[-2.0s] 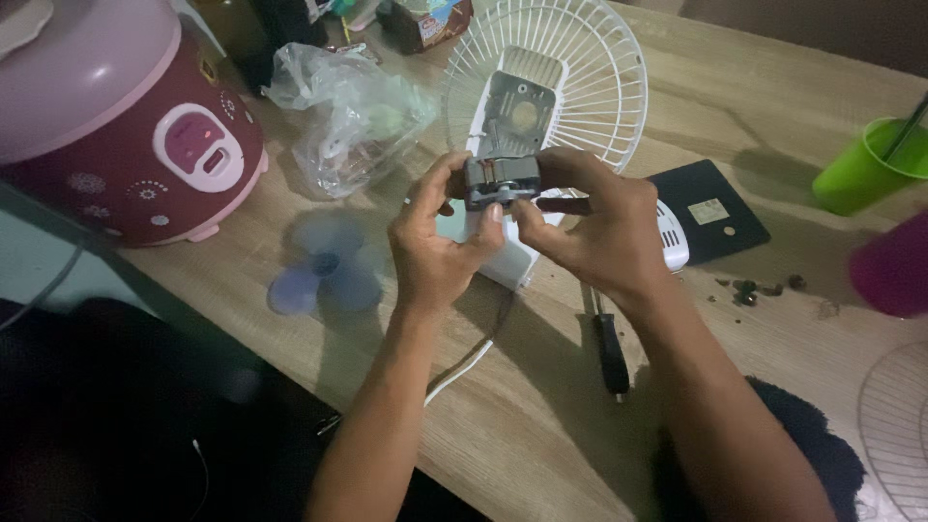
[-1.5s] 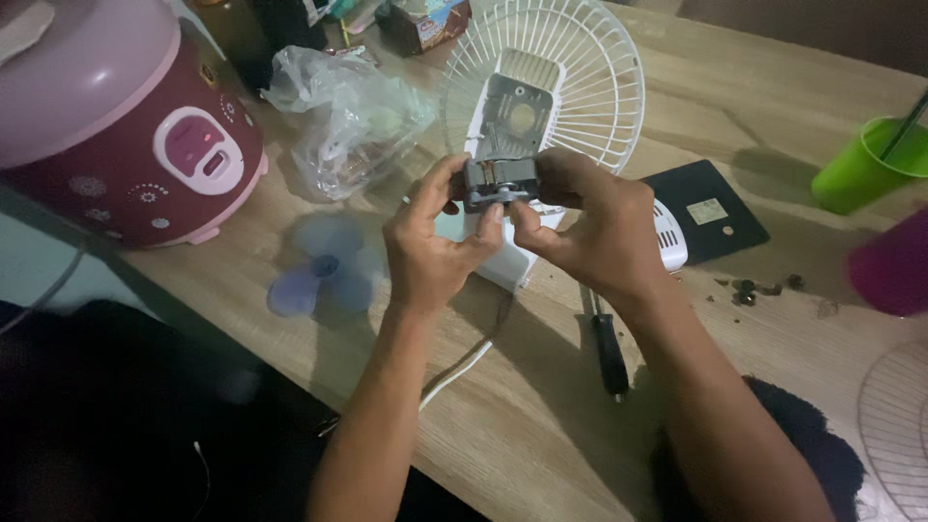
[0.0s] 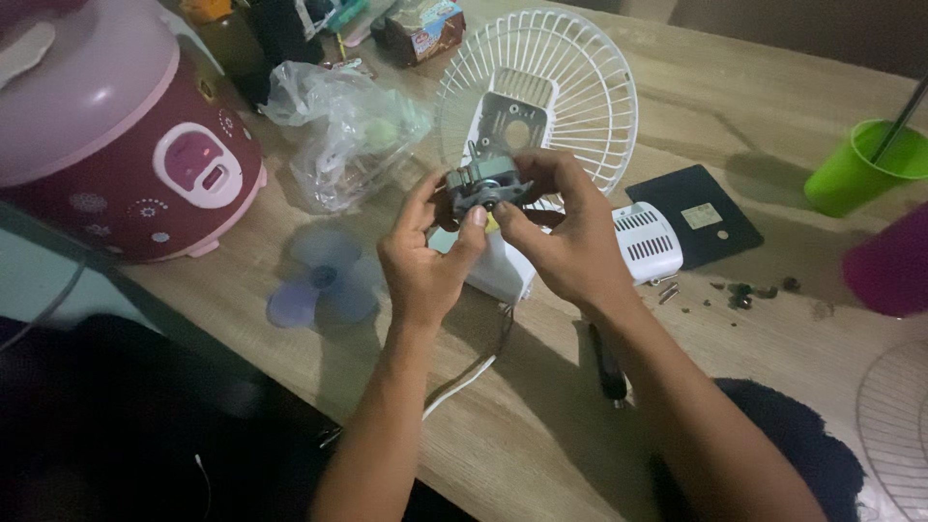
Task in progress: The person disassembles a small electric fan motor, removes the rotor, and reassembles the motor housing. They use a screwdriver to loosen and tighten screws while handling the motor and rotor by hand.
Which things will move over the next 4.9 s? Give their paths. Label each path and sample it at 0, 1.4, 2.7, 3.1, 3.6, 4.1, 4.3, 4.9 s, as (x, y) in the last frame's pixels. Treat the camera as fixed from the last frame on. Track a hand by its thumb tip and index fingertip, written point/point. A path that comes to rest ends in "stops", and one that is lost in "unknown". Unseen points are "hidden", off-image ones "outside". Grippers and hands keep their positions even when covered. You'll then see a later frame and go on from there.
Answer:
small grey metal fan motor: (484, 187) (481, 185) (484, 189) (482, 191) (484, 194) (491, 199) (496, 202) (504, 206)
left hand: (477, 215)/(449, 167) (480, 219)/(446, 174) (485, 221)/(451, 178) (481, 222)/(446, 181) (485, 225)/(453, 175) (485, 231)/(457, 173) (487, 233)/(458, 174) (491, 242)/(467, 177)
right hand: (501, 214)/(516, 166) (499, 216)/(513, 162) (504, 219)/(516, 165) (503, 220)/(513, 166) (509, 221)/(523, 168) (513, 231)/(529, 182) (514, 234)/(531, 176) (524, 240)/(531, 187)

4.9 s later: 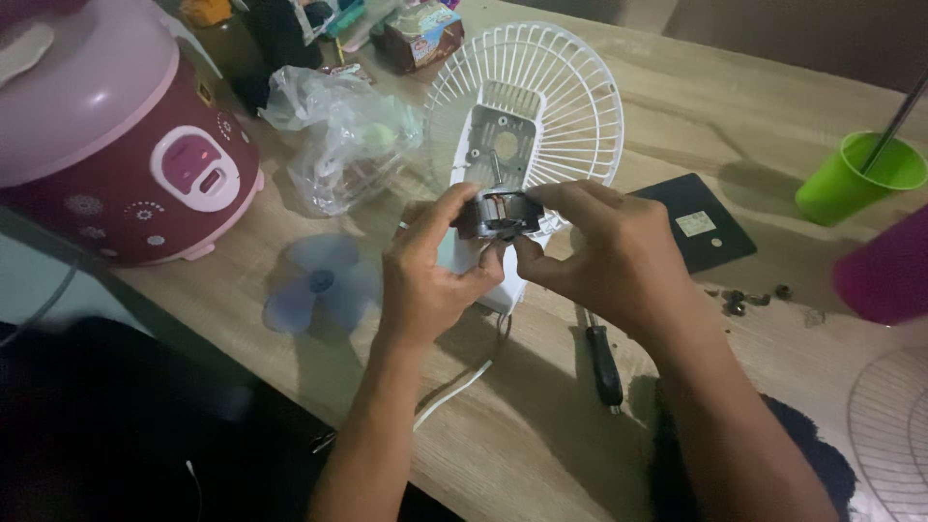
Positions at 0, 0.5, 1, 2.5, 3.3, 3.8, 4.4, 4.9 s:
small grey metal fan motor: (505, 213) (472, 200) (470, 203) (473, 212) (477, 222) (483, 229) (479, 229) (473, 219)
left hand: (492, 249)/(468, 184) (470, 232)/(438, 188) (465, 233)/(440, 190) (468, 246)/(446, 192) (471, 256)/(457, 194) (478, 262)/(471, 199) (476, 258)/(463, 200) (467, 250)/(442, 194)
right hand: (524, 248)/(533, 196) (499, 233)/(498, 174) (484, 251)/(490, 167) (491, 243)/(491, 175) (500, 254)/(506, 197) (505, 261)/(515, 210) (496, 267)/(512, 206) (488, 254)/(500, 200)

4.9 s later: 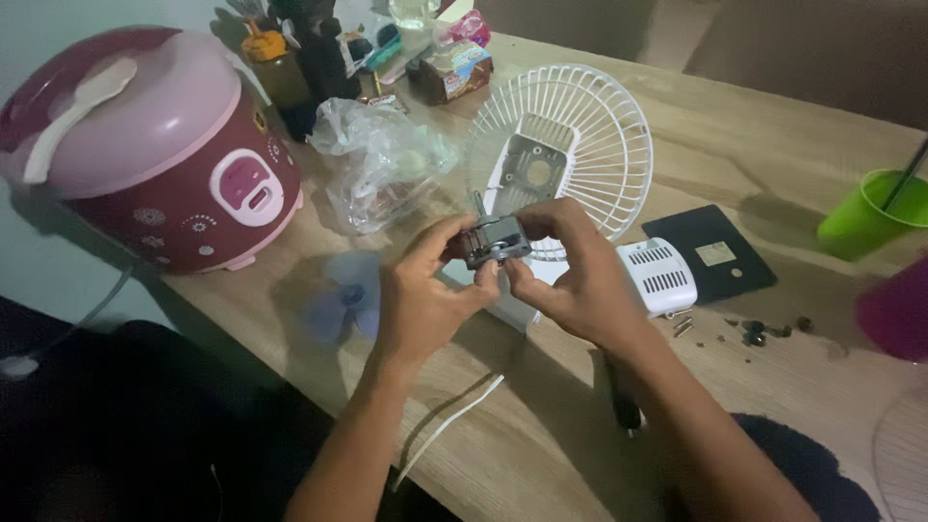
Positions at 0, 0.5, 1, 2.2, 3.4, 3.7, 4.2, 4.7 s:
small grey metal fan motor: (496, 239) (492, 239) (491, 239) (502, 248) (494, 234) (500, 234) (507, 227) (518, 223)
left hand: (490, 268)/(469, 217) (489, 264)/(469, 218) (488, 262)/(467, 219) (496, 281)/(489, 221) (492, 260)/(467, 207) (491, 269)/(468, 212) (506, 260)/(478, 217) (527, 256)/(492, 223)
right hand: (509, 272)/(522, 223) (509, 266)/(513, 217) (504, 266)/(513, 214) (523, 282)/(534, 235) (509, 272)/(513, 198) (513, 265)/(522, 199) (524, 257)/(539, 199) (536, 254)/(558, 215)

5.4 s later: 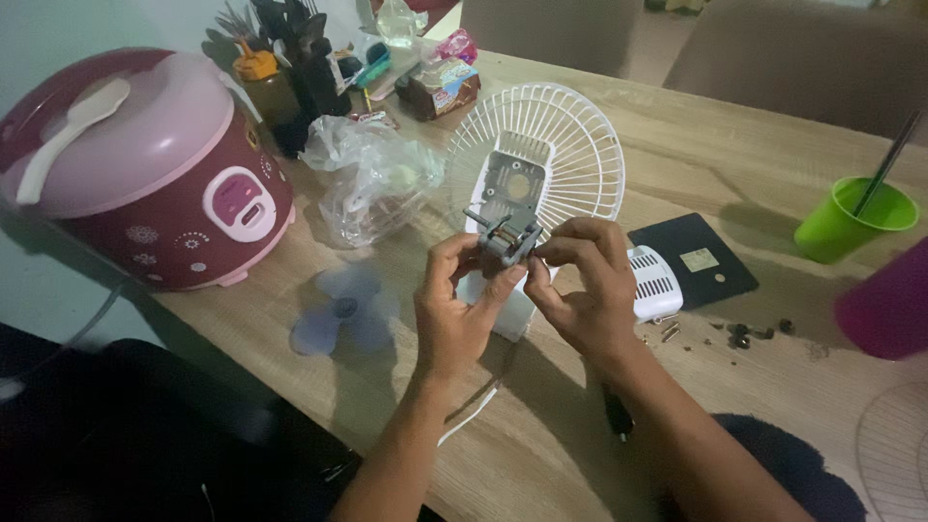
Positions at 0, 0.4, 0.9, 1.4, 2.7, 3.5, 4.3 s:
left hand: (515, 271)/(481, 237) (515, 273)/(482, 239) (512, 273)/(481, 243) (512, 274)/(481, 245) (506, 275)/(479, 252) (508, 282)/(479, 251) (476, 253)/(462, 224)
right hand: (531, 263)/(544, 250) (529, 263)/(542, 244) (533, 264)/(542, 248) (534, 263)/(543, 247) (528, 271)/(534, 262) (540, 269)/(536, 274) (517, 263)/(526, 215)

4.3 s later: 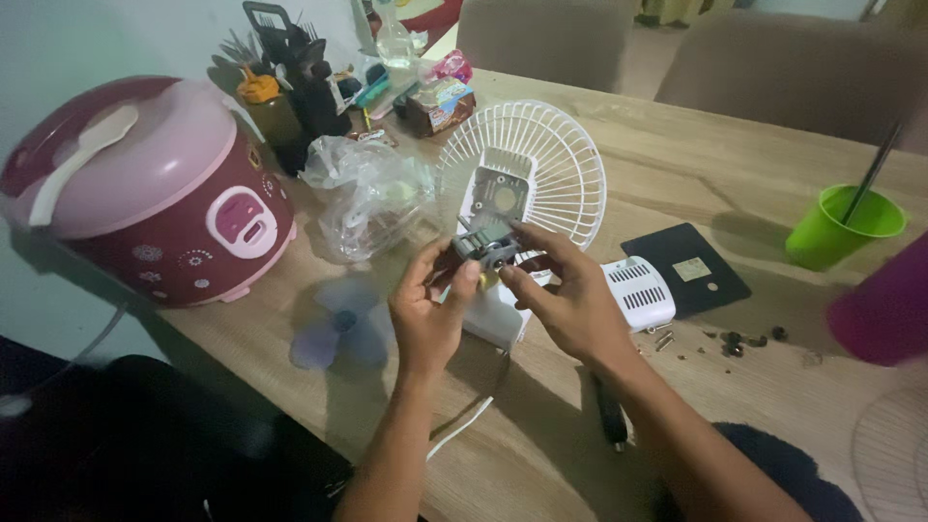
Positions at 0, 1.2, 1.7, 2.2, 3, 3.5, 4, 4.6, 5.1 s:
small grey metal fan motor: (487, 244) (478, 254) (473, 252) (460, 252) (440, 247) (437, 252) (442, 255) (444, 261) (447, 263)
left hand: (467, 266)/(453, 238) (460, 273)/(455, 224) (453, 272)/(448, 221) (481, 279)/(428, 230) (438, 275)/(420, 227) (415, 270)/(425, 226) (418, 275)/(425, 231) (420, 283)/(422, 234) (414, 285)/(425, 233)
right hand: (507, 275)/(515, 228) (483, 286)/(504, 250) (484, 284)/(504, 248) (488, 280)/(499, 232) (468, 302)/(467, 256) (465, 312)/(457, 272) (468, 284)/(487, 241) (460, 294)/(470, 238) (463, 297)/(473, 234)

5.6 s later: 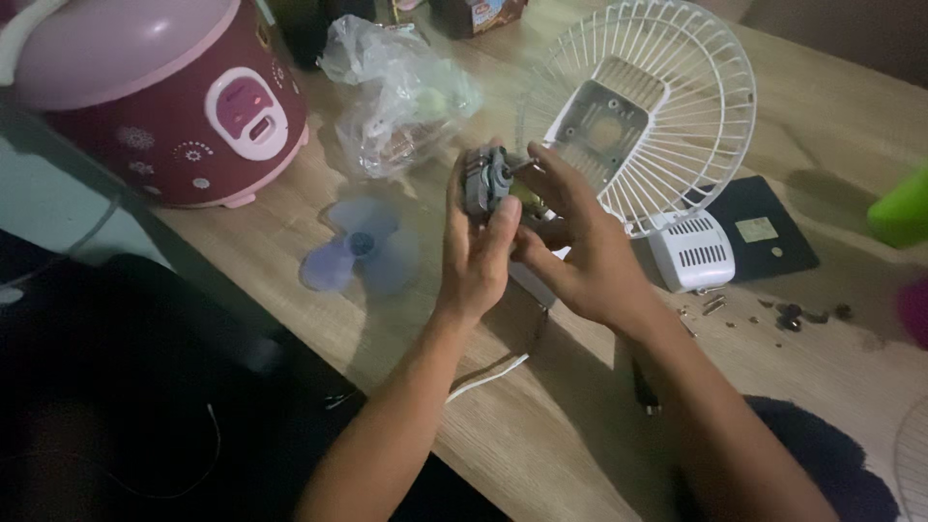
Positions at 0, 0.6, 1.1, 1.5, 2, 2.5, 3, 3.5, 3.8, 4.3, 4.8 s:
long silver screw: hidden hidden (689, 293) (690, 282) (534, 218) (524, 213) (525, 212) (522, 214) (523, 214) (524, 215) (516, 210)
left hand: (504, 204)/(474, 148) (508, 215)/(462, 163) (509, 221)/(463, 162) (503, 220)/(460, 162) (471, 217)/(460, 162) (469, 219)/(461, 153) (471, 220)/(462, 151) (472, 220)/(460, 151) (478, 221)/(464, 152) (479, 222)/(465, 151) (481, 220)/(456, 152)
right hand: (516, 237)/(535, 142) (691, 311)/(697, 299) (689, 333)/(702, 335) (699, 300)/(705, 280) (558, 230)/(554, 206) (539, 230)/(536, 203) (542, 220)/(538, 200) (538, 234)/(537, 208) (541, 225)/(536, 201) (543, 224)/(537, 209) (526, 230)/(527, 202)

